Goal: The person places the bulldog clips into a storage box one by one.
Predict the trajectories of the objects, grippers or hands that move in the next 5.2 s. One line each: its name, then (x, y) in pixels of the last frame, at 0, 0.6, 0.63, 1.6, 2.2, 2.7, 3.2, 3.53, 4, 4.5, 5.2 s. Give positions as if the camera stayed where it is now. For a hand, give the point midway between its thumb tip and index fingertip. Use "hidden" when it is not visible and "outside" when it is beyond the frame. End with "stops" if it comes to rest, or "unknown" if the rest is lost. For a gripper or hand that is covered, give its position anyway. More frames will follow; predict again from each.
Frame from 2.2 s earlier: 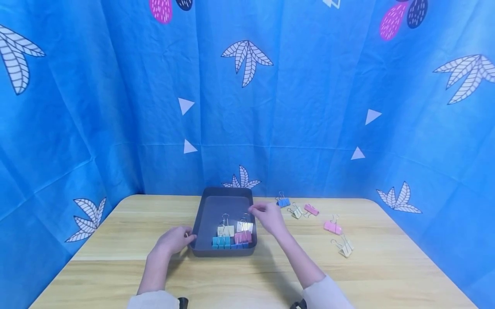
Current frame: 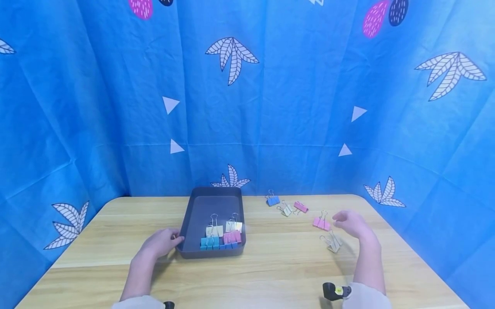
pale yellow bulldog clip: (334, 245) (333, 244) (333, 244) (329, 239) (324, 232) (317, 227) (298, 220) (289, 215) (281, 215) (271, 213) (258, 215)
right hand: (332, 222) (330, 235) (330, 235) (329, 233) (325, 228) (318, 223) (301, 216) (292, 211) (284, 209) (273, 207) (256, 209)

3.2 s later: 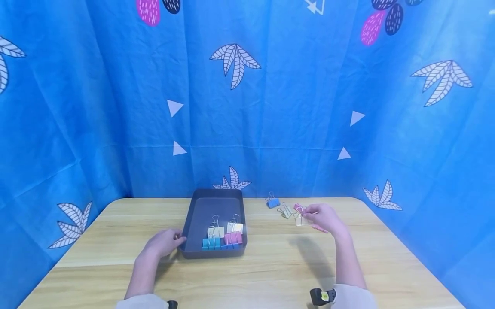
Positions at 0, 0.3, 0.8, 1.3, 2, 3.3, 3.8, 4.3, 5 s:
pale yellow bulldog clip: (299, 220) (290, 215) (282, 215) (273, 213) (260, 215) (234, 224) stops
right hand: (301, 217) (293, 212) (285, 210) (274, 208) (258, 210) (230, 220) (232, 221) (235, 217) (255, 209)

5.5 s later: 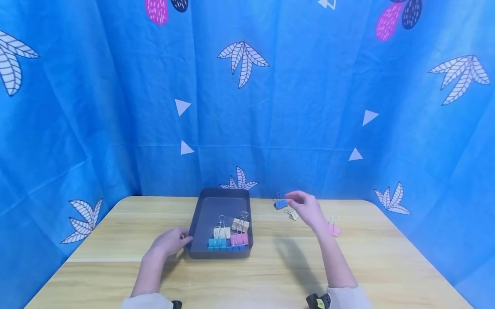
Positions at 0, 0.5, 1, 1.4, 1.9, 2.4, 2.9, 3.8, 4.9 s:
pink bulldog clip: (333, 230) (333, 230) (333, 230) (333, 230) (330, 228) (330, 229) (329, 229) (328, 221) (308, 210)
right hand: (285, 199) (326, 198) (338, 213) (336, 219) (334, 222) (332, 226) (332, 228) (333, 219) (311, 208)

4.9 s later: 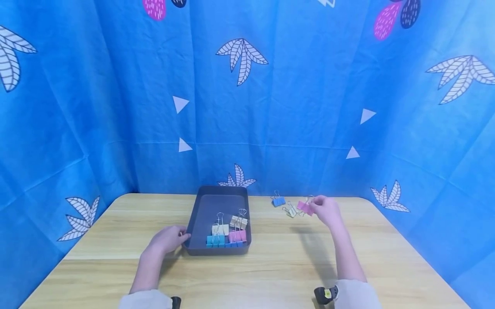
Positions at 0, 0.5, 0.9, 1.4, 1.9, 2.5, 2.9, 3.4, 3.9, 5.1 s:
pink bulldog clip: (306, 208) (290, 210) (277, 210) (259, 211) (241, 218) (228, 227) (225, 235) stops
right hand: (308, 205) (292, 207) (279, 207) (259, 207) (240, 213) (226, 222) (222, 229) (225, 230) (229, 227) (280, 209)

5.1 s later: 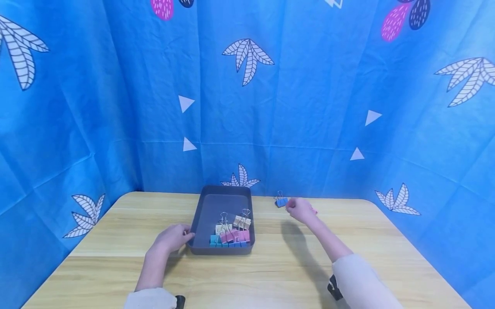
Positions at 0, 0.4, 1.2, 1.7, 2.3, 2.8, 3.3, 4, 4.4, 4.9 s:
small pale yellow bulldog clip: (295, 212) (295, 212) (292, 217) (292, 216) (287, 212) (279, 209) (268, 208) (250, 209) (246, 210) (238, 210)
right hand: (284, 210) (293, 207) (292, 214) (291, 213) (286, 208) (278, 205) (267, 202) (249, 203) (244, 204) (237, 204)

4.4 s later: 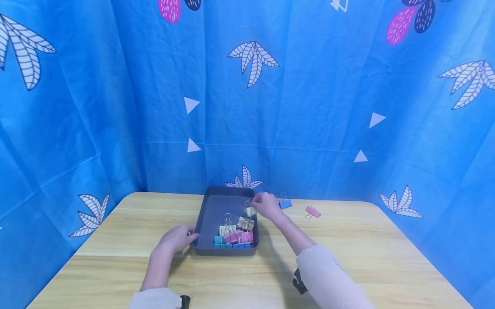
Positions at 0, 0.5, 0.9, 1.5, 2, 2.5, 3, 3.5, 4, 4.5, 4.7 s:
small pale yellow bulldog clip: (251, 211) (243, 211) (237, 211) (233, 218) stops
right hand: (249, 205) (242, 205) (236, 205) (231, 211) (232, 212) (239, 207) (260, 203) (282, 203) (301, 204) (313, 207) (315, 208)

